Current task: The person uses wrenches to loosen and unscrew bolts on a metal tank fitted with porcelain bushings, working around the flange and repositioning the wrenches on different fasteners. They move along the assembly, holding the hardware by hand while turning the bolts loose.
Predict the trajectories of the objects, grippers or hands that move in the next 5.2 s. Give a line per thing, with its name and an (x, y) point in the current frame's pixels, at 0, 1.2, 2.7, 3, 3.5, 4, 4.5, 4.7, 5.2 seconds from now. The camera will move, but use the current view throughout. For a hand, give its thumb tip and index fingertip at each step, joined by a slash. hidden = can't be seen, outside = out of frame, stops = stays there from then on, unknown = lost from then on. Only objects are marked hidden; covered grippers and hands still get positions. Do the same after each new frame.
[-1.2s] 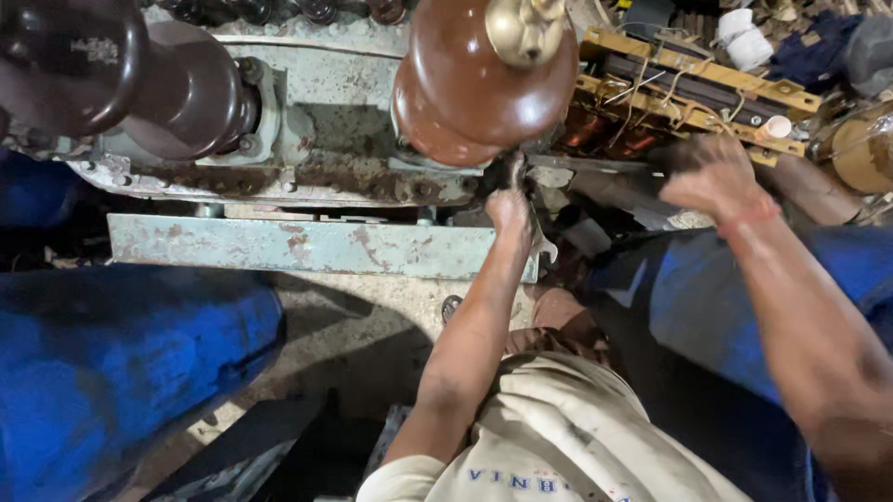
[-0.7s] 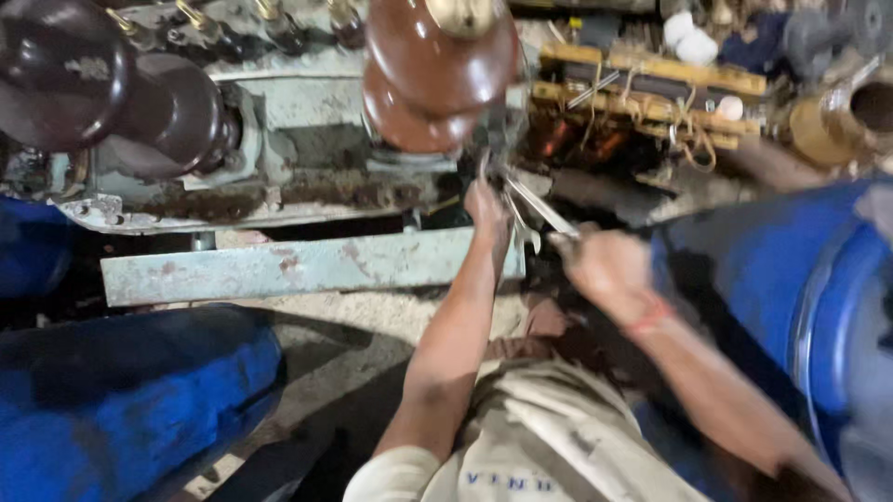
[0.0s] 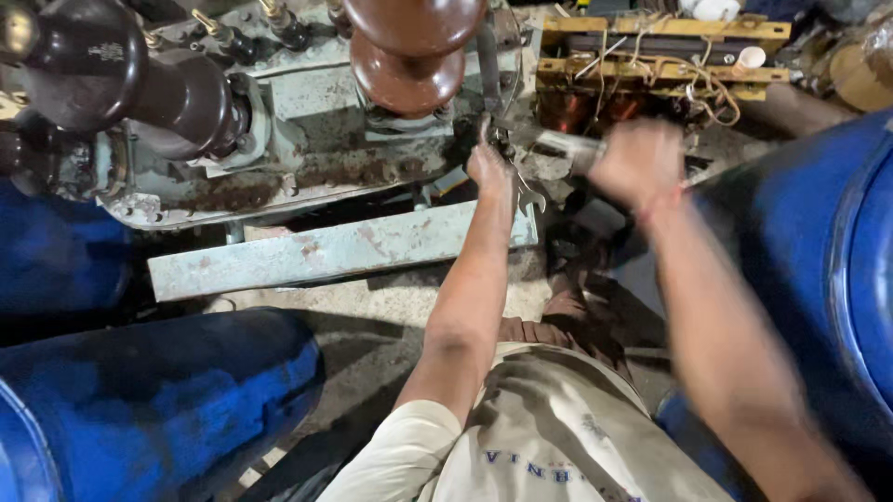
long silver ring spanner: (583, 148) (572, 172) (560, 186) (735, 54) outside (558, 31) (491, 13) (531, 20) (566, 40)
short open-ended wrench: (518, 176) (518, 189) (504, 223) (505, 219) (506, 230) (529, 202) (526, 156) (538, 130) (551, 124)
left hand: (478, 116)/(491, 127) (479, 132)/(490, 138) (464, 174)/(471, 170) (469, 168)/(476, 163) (468, 183)/(469, 177) (516, 198)/(505, 191) (491, 134)/(489, 129) (492, 114)/(483, 107) (505, 136)/(503, 121)
right hand: (572, 157)/(612, 161) (579, 185)/(612, 186) (608, 210)/(610, 214) (709, 76)/(726, 89) outside (562, 26)/(558, 36) (482, 53)/(474, 50) (510, 59)/(513, 55) (578, 21)/(597, 31)

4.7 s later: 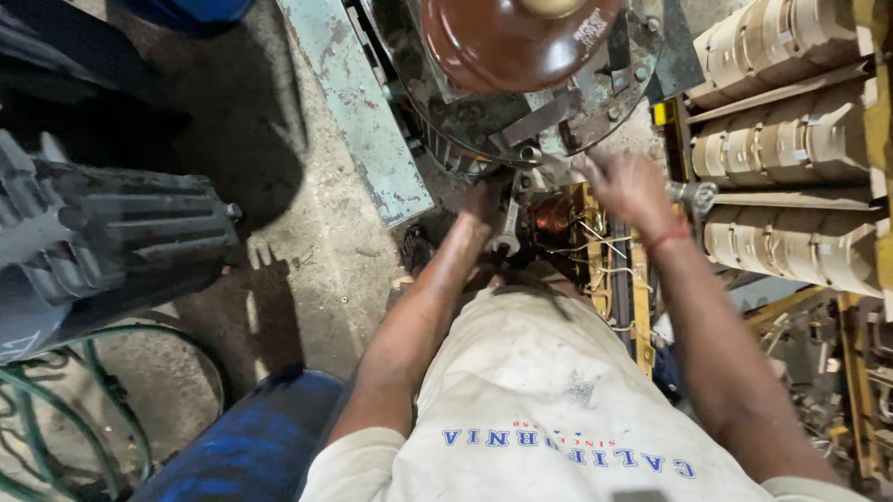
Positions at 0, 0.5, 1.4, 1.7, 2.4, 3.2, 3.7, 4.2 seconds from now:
long silver ring spanner: (617, 176) (597, 216) (650, 170) (585, 184) (586, 131) (615, 179) (621, 126) (564, 206)
short open-ended wrench: (513, 212) (527, 223) (531, 206) (534, 187) (529, 159) (505, 221) (500, 185) (504, 224)
left hand: (520, 160)/(527, 148) (506, 180)/(522, 173) (498, 153)/(517, 157) (508, 143)/(517, 139) (504, 128)/(514, 116) (507, 182)/(506, 171) (504, 174)/(511, 169) (510, 182)/(515, 169)
right hand: (573, 164)/(582, 166) (614, 223)/(609, 244) (630, 190)/(626, 204) (616, 191)/(610, 197) (601, 146)/(608, 171) (620, 176)/(605, 186) (594, 132)/(608, 120) (566, 206)/(558, 213)

